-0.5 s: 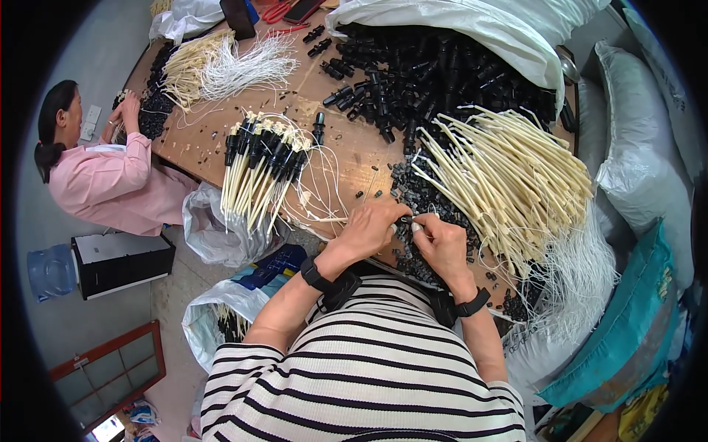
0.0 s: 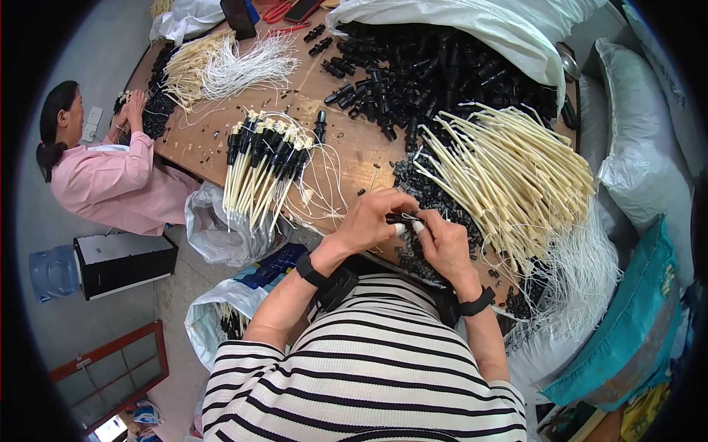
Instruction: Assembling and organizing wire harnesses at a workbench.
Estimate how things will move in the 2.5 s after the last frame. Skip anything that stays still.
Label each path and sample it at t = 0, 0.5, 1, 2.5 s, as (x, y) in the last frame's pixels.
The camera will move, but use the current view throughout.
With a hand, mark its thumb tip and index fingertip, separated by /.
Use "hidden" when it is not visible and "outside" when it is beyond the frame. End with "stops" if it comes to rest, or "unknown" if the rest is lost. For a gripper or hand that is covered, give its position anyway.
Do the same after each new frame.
cream tube harness with black connector and white string: (396, 219) (400, 235) (405, 221) (328, 221)
left hand: (396, 227)/(413, 205) (336, 199)/(338, 184) (388, 210)/(401, 202) (387, 222)/(395, 210)
right hand: (417, 226)/(415, 215) (429, 224)/(424, 222) (428, 217)/(426, 216) (406, 221)/(407, 208)

